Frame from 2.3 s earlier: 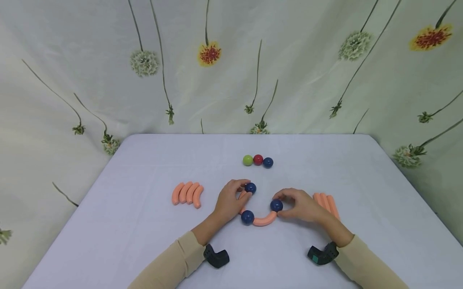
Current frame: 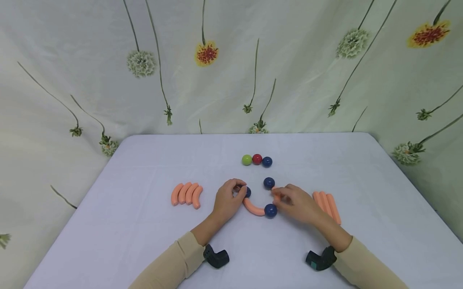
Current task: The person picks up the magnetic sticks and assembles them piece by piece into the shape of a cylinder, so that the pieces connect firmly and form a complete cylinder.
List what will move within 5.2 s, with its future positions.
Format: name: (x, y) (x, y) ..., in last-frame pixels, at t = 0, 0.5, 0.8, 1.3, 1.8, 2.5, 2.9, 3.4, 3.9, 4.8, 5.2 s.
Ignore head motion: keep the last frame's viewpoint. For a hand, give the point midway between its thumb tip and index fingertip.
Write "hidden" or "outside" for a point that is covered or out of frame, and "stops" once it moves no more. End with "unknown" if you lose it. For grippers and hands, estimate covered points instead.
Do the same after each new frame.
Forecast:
curved peach magnetic stick: (196, 197) (196, 197) (196, 197) (196, 197) (196, 197) (196, 197) (196, 198) (197, 198) (197, 197) (204, 194) (214, 192)
left hand: (237, 186) (242, 193) (240, 194) (242, 193) (242, 192) (237, 187) (217, 178) (190, 187) (191, 191) (199, 189) (209, 185)

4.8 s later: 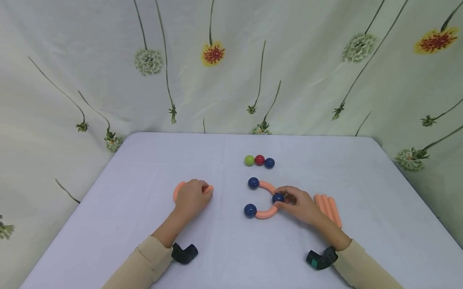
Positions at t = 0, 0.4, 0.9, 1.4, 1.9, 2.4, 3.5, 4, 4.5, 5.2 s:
curved peach magnetic stick: (207, 193) (216, 192) (229, 192) (238, 193) (241, 193) (242, 193) (243, 199) (245, 203) (249, 207) (249, 208)
left hand: (202, 188) (211, 184) (224, 185) (234, 187) (236, 187) (237, 188) (237, 193) (235, 198) (239, 190) (242, 188)
right hand: (265, 198) (265, 198) (265, 198) (264, 198) (265, 198) (264, 198) (265, 197) (267, 196) (270, 193) (273, 191)

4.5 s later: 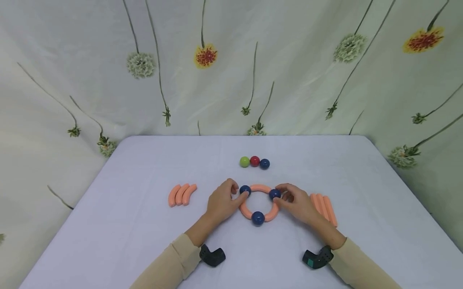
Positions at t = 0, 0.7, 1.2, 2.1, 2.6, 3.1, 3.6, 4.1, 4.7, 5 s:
straight peach magnetic stick: (330, 211) (330, 211) (330, 211) (330, 211) (331, 212) (337, 211) (333, 201) (303, 196) (270, 195) (261, 196)
right hand: (266, 194) (268, 192) (284, 188) (317, 198) (319, 201) (321, 201) (318, 192) (292, 185) (263, 187) (256, 191)

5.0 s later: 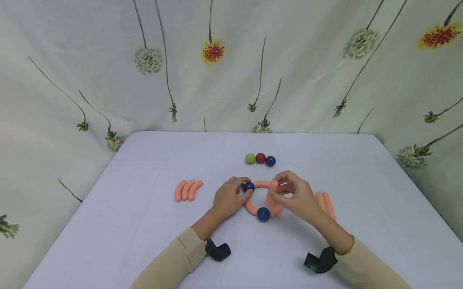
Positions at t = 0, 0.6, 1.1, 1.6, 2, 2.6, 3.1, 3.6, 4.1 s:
curved peach magnetic stick: (250, 206) (249, 207) (248, 205) (247, 203) (250, 199) (251, 194) (253, 185) (254, 185) (253, 180)
straight peach magnetic stick: (271, 195) (267, 200) (265, 199) (265, 199) (264, 198) (262, 195) (260, 191) (258, 191) (252, 187)
left hand: (242, 186) (242, 186) (241, 185) (240, 183) (243, 180) (246, 193) (254, 200) (249, 201) (243, 194)
right hand: (262, 189) (258, 195) (254, 204) (253, 209) (252, 209) (249, 205) (249, 202) (266, 200) (287, 197)

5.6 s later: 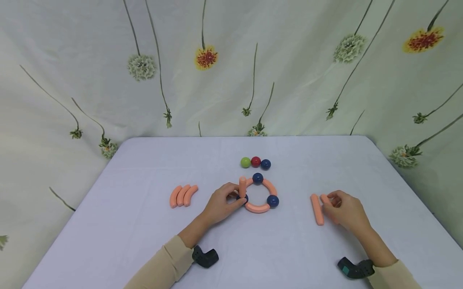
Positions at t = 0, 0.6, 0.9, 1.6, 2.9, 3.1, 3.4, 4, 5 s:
straight peach magnetic stick: (242, 188) (243, 188) (243, 187) (243, 187) (242, 187) (243, 188) (242, 188) (242, 187) (238, 179)
straight peach magnetic stick: (329, 209) (327, 197) (306, 187) (278, 186) (276, 188) (276, 188) (276, 188) (275, 189) (263, 199)
right hand: (316, 201) (315, 187) (296, 179) (269, 182) (267, 185) (266, 187) (263, 195) (262, 201) (252, 211)

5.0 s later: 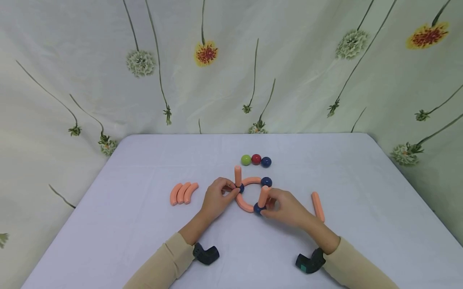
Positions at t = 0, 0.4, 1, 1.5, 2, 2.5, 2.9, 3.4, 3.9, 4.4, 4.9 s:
curved peach magnetic stick: (251, 181) (260, 182) (267, 187) (268, 188) (272, 184) stops
straight peach magnetic stick: (238, 177) (246, 171) (254, 170) (254, 171) (259, 166) stops
straight peach magnetic stick: (263, 197) (258, 199) (251, 200) (249, 200) (251, 193) (250, 192) (249, 191) stops
left hand: (228, 188) (234, 191) (238, 191) (238, 194) (241, 201) stops
right hand: (252, 209) (249, 209) (244, 211) (243, 212) (247, 205) (246, 207) (245, 207) (251, 202) (267, 197) (296, 195) (305, 195)

